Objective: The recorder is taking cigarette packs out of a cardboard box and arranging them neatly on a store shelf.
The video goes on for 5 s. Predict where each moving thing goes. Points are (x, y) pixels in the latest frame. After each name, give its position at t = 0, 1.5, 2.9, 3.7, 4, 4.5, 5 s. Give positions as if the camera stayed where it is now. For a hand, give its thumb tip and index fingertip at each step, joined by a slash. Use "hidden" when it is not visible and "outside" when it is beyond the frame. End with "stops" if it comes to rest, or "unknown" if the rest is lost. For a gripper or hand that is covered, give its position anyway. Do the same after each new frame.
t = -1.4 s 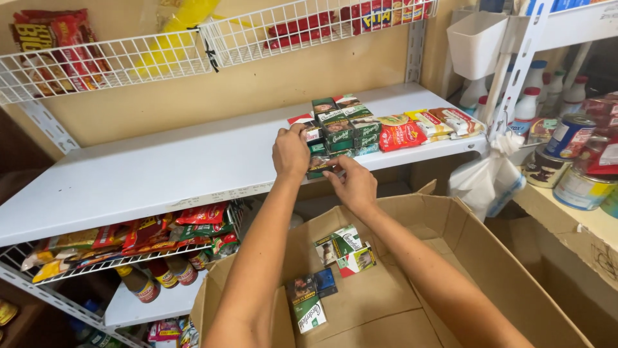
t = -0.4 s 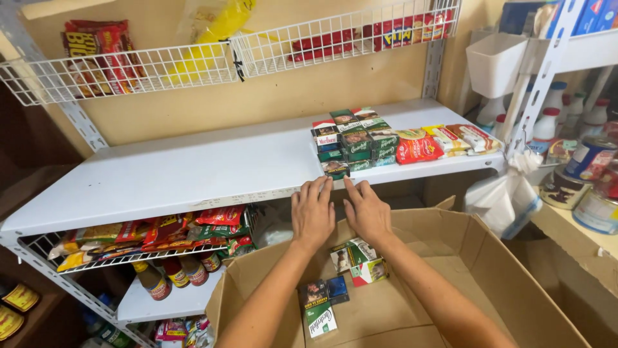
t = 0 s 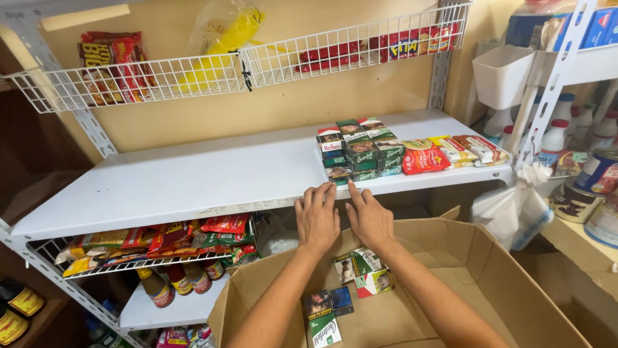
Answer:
green Chesterfield pack with dark warning picture: (322, 318) (384, 321) (381, 330) (339, 219) (332, 203) (334, 192) (343, 187)
left hand: (335, 212)/(332, 185) outside/(380, 325) outside (342, 237)/(335, 225) (329, 219)/(324, 200) (333, 200)/(321, 199) (334, 204)/(328, 194)
right hand: (347, 206)/(350, 180) outside/(395, 305) outside/(402, 347) (358, 236)/(359, 212) (351, 217)/(352, 195) (354, 201)/(356, 186) (351, 208)/(355, 185)

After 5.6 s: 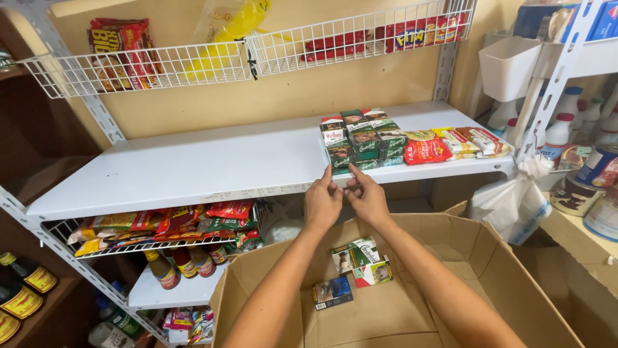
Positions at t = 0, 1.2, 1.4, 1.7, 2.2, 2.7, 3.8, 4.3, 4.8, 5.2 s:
red and white Marlboro pack: (373, 275) (373, 275) (373, 275) (373, 275) (373, 275) (383, 255) (386, 265) (403, 247) (369, 181) (358, 165)
blue cigarette pack: (332, 293) (332, 293) (332, 293) (332, 293) (355, 275) (358, 272) (366, 288) (366, 294) stops
left hand: (340, 190)/(330, 163) (345, 192)/(333, 166) (347, 210)/(340, 185) (352, 261)/(354, 244) (342, 289)/(337, 265) (352, 301)/(358, 290) (391, 309)/(363, 261) (402, 279)/(372, 228) (363, 204)/(349, 177) (350, 181)/(341, 166)
right hand: (347, 192)/(351, 163) (352, 192)/(357, 164) (364, 197)/(366, 168) (387, 217)/(385, 194) (400, 261)/(397, 249) (387, 277)/(390, 256) (401, 273)/(396, 262) (410, 273)/(414, 237) (375, 200)/(378, 175) (370, 178)/(374, 162)

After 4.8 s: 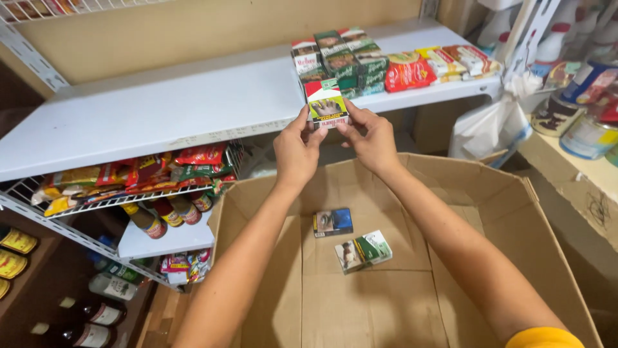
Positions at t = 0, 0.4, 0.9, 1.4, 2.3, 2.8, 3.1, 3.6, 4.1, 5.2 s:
red and white Marlboro pack: (326, 103) (317, 88) (315, 79) (313, 70) (324, 72) stops
green Chesterfield pack with pale warning picture: (363, 251) (363, 251) (363, 251) (363, 251) (363, 251) (363, 251) (363, 251) (368, 249) (373, 245) (358, 192)
left hand: (325, 132)/(310, 103) (311, 107)/(301, 91) (306, 102)/(302, 96) (311, 119)/(304, 88) (318, 118)/(308, 85) (342, 209)/(342, 187) (359, 282)/(355, 238) (353, 278)/(346, 231) (357, 273)/(348, 235) (345, 226)/(343, 201)
right hand: (338, 127)/(341, 99) (333, 103)/(337, 85) (336, 95)/(340, 86) (329, 116)/(326, 89) (329, 119)/(329, 84) (373, 195)/(367, 179) (406, 270)/(386, 229) (395, 257)/(383, 220) (396, 264)/(395, 239) (370, 227)/(372, 202)

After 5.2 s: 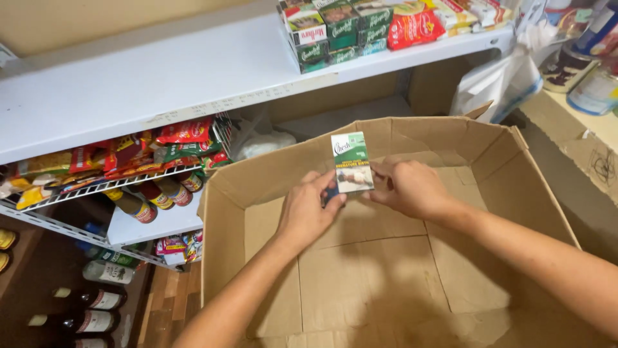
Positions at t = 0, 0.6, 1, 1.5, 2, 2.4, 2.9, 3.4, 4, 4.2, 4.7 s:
green Chesterfield pack with pale warning picture: (351, 162) (278, 87) (275, 70) (270, 66) (266, 61) (270, 58) stops
blue cigarette pack: (329, 195) (329, 195) (329, 195) (329, 195) (329, 195) (329, 195) (329, 195) (334, 196) (345, 205) (346, 200) (292, 111)
left hand: (342, 200)/(338, 173) (281, 111)/(269, 92) (276, 94)/(269, 80) (273, 103)/(260, 79) (283, 112)/(271, 85) (282, 109)/(272, 80) (291, 125)/(281, 93) (324, 219)/(317, 193) (319, 230)/(330, 187) (333, 225)/(336, 194) (299, 146)/(276, 112)
right hand: (368, 198)/(368, 171) (301, 112)/(301, 90) (299, 90)/(306, 73) (307, 95)/(305, 68) (303, 98)/(298, 67) (300, 96)/(297, 66) (319, 109)/(321, 68) (352, 207)/(346, 169) (363, 208)/(342, 189) (369, 206)/(341, 186) (316, 115)/(319, 95)

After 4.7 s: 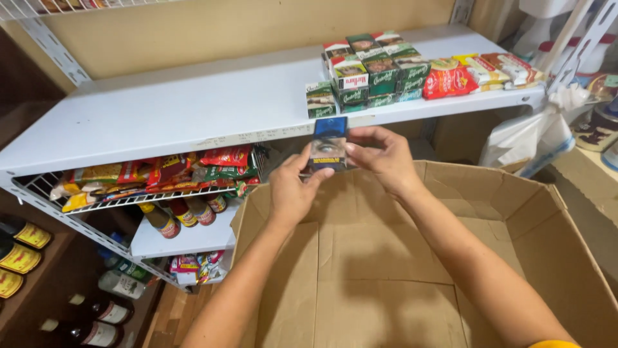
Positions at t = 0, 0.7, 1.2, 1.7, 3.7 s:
blue cigarette pack: (328, 143) (313, 103) (314, 93) stops
left hand: (334, 174)/(317, 142) (303, 122)/(295, 104) (308, 111)/(300, 107) (309, 114)/(300, 104) (354, 279)/(360, 247)
right hand: (352, 148)/(356, 131) (329, 117)/(328, 99) (332, 114)/(329, 100) (337, 119)/(337, 100) unknown

